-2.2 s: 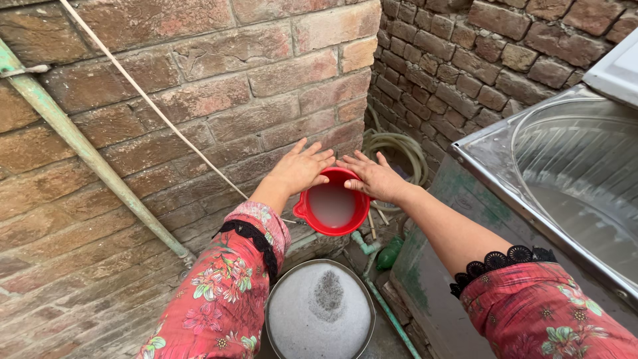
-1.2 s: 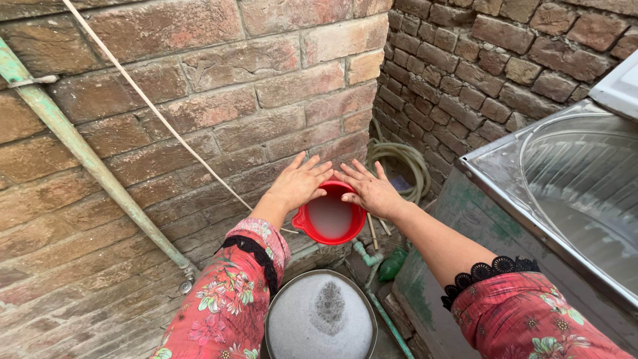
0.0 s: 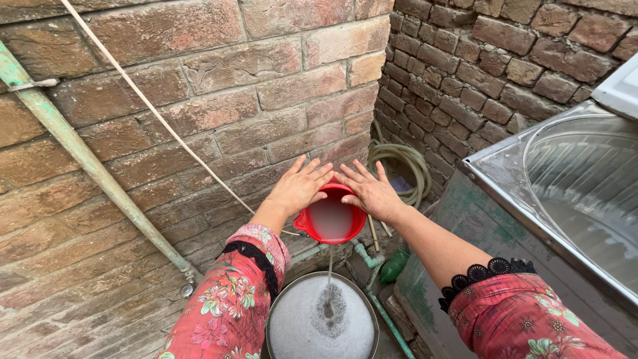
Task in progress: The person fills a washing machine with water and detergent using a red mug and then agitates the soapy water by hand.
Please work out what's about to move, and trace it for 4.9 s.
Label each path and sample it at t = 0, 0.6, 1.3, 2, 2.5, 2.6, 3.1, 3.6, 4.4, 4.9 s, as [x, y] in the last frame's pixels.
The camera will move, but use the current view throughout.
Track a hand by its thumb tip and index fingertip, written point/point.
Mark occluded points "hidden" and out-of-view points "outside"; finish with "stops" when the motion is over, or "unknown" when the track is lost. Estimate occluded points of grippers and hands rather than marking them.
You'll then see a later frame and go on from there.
red plastic mug: [332, 211] [333, 210] [334, 208] [334, 206] [335, 204] [335, 204] [335, 201] [335, 198] [335, 194] [336, 189]

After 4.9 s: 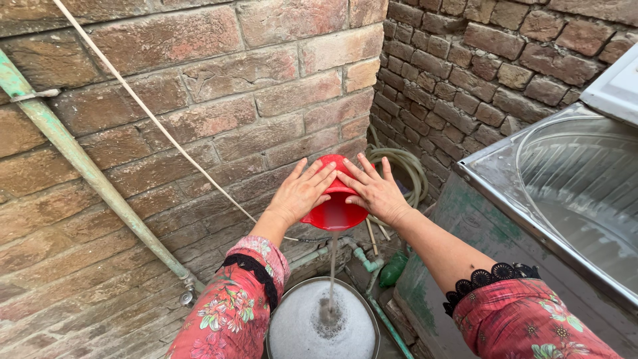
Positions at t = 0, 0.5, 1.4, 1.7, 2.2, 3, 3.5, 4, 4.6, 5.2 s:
red plastic mug: [335, 193] [337, 189] [339, 186] [340, 186] [341, 186] [343, 187] [344, 191] [373, 198] [475, 166] [629, 166]
left hand: [328, 199]/[334, 171] [329, 199]/[336, 169] [330, 198]/[338, 169] [330, 198]/[338, 168] [331, 199]/[340, 169] [334, 202]/[342, 170] [336, 198]/[344, 169] [365, 184]/[374, 156] [469, 155]/[488, 121] [620, 154]/outside
right hand: [347, 202]/[339, 171] [350, 202]/[341, 171] [351, 201]/[343, 170] [352, 202]/[344, 170] [353, 202]/[345, 171] [354, 205]/[347, 170] [356, 202]/[350, 168] [388, 190]/[382, 159] [493, 166]/[494, 125] outside

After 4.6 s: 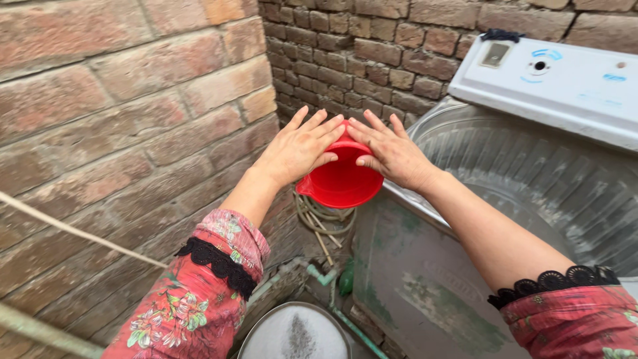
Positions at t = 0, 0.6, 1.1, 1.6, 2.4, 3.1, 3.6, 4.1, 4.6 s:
red plastic mug: [343, 168] [467, 140] [492, 172] [475, 193] [458, 206] stops
left hand: [334, 159]/[342, 126] [457, 132]/[469, 100] [483, 159]/[493, 135] [470, 177]/[473, 160] [449, 205]/[458, 182] [448, 214]/[456, 193] stops
right hand: [358, 164]/[350, 127] [484, 133]/[475, 101] [505, 168]/[496, 136] [486, 178]/[479, 161] [469, 204]/[467, 189] [464, 211]/[466, 194] stops

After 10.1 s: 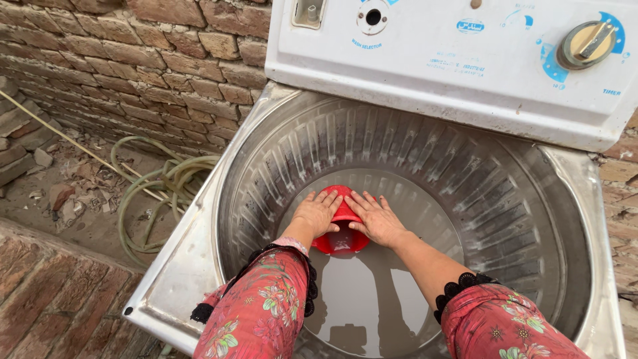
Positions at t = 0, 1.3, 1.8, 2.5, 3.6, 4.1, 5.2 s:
red plastic mug: [340, 220] [339, 224] [339, 224] [339, 226] [341, 228] [341, 229] [338, 234]

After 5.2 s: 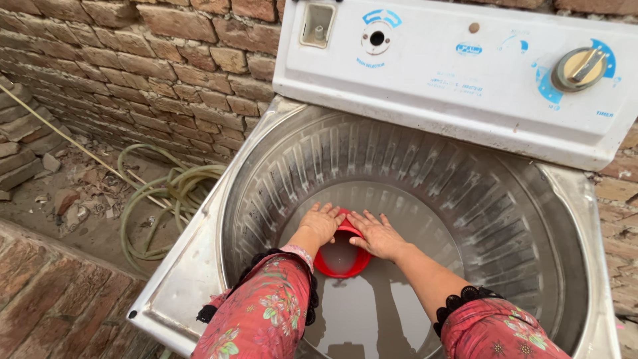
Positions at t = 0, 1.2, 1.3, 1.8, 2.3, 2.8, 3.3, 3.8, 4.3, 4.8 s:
red plastic mug: [341, 245] [345, 221] [341, 218] [305, 210] [246, 213] [132, 268] outside outside outside outside
left hand: [331, 242]/[343, 213] [329, 208]/[335, 172] [324, 201]/[330, 164] [285, 194]/[288, 149] [207, 196]/[206, 145] [67, 253]/[76, 197] outside outside/[30, 343] outside/[30, 356] outside
right hand: [350, 242]/[349, 216] [355, 202]/[340, 176] [351, 196]/[335, 166] [317, 184]/[300, 148] [248, 179]/[239, 138] [105, 241]/[108, 184] [24, 336]/[26, 284] outside/[60, 321] outside/[43, 353] outside/[47, 348]

